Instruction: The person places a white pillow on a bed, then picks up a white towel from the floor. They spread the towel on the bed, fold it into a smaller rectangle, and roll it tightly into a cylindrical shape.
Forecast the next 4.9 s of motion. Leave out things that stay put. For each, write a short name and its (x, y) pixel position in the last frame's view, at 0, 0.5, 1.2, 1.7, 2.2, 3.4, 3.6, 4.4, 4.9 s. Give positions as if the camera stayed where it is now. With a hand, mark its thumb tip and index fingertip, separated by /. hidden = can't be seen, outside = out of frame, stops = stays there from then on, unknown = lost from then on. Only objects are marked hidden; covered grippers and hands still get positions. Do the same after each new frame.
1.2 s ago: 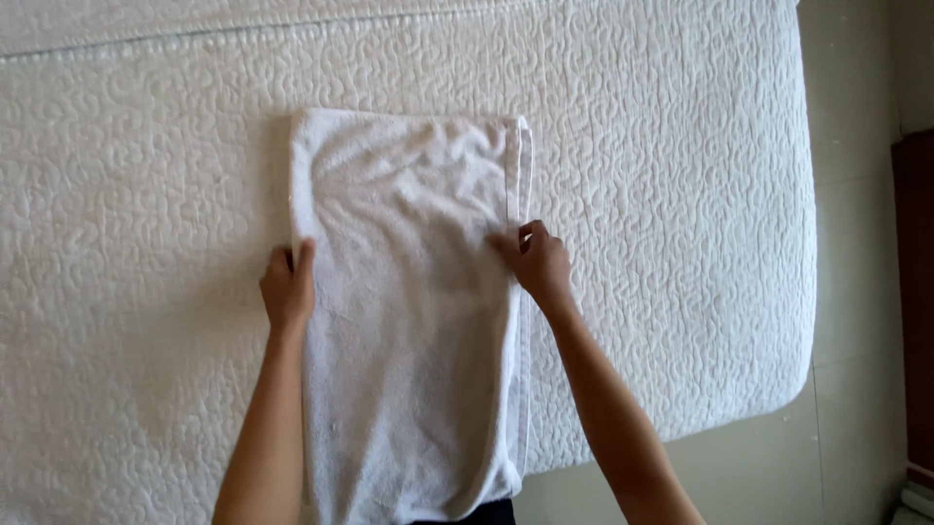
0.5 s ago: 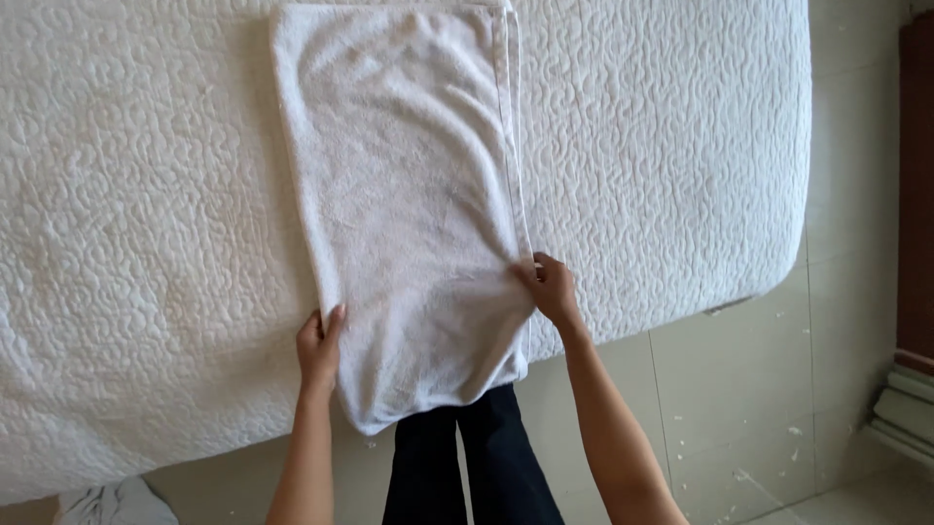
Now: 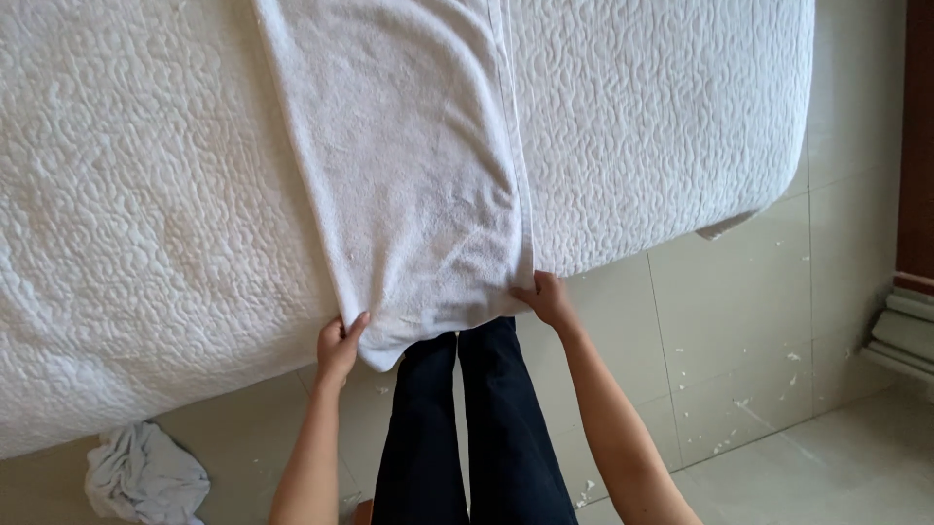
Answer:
white bath towel: (409, 163) (419, 170) (424, 176) (434, 170) (424, 144) (419, 125) (420, 125) (415, 141) (420, 153)
left hand: (370, 315)/(366, 320) (391, 341)/(379, 336) (381, 366)/(380, 340) (383, 349)/(384, 327) (370, 262)/(363, 267) (359, 267)/(356, 271) (350, 226)/(345, 251) (371, 288)/(325, 246) (367, 259)/(350, 245)
right hand: (512, 292)/(527, 291) (508, 288)/(525, 258) (517, 342)/(522, 308) (558, 327)/(545, 316) (539, 241)/(548, 232) (548, 238)/(539, 244) (540, 203)/(545, 227) (530, 216)/(540, 226) (531, 239)/(542, 207)

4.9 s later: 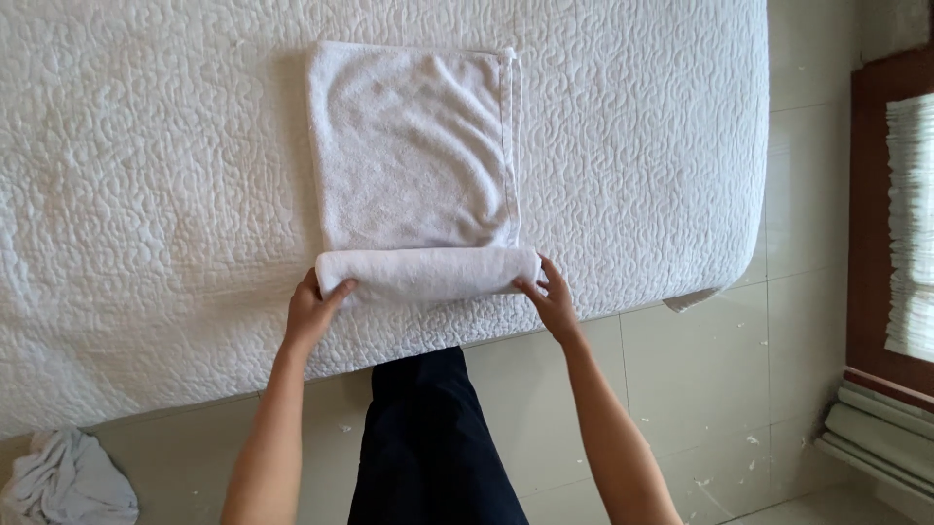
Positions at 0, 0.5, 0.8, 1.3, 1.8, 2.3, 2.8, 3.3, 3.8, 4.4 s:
white bath towel: (419, 190) (416, 225) (417, 236) (418, 226) (416, 202) (422, 252) (387, 232) (359, 338) (316, 300) (299, 188)
left hand: (356, 285)/(341, 270) (347, 273)/(329, 293) (340, 273)/(321, 305) (357, 277)/(335, 250) (345, 222)/(330, 210) (353, 231)/(328, 255) (242, 264)/(268, 272) (294, 347)/(328, 330) (274, 345)/(307, 325) (240, 256)/(275, 250)
right hand: (516, 280)/(528, 251) (514, 259)/(522, 252) (508, 255)/(515, 258) (505, 297)/(522, 238) (517, 195)/(517, 193) (512, 218)/(533, 222) (406, 267)/(382, 198) (368, 345)/(360, 298) (366, 354)/(374, 282) (303, 289)/(325, 216)

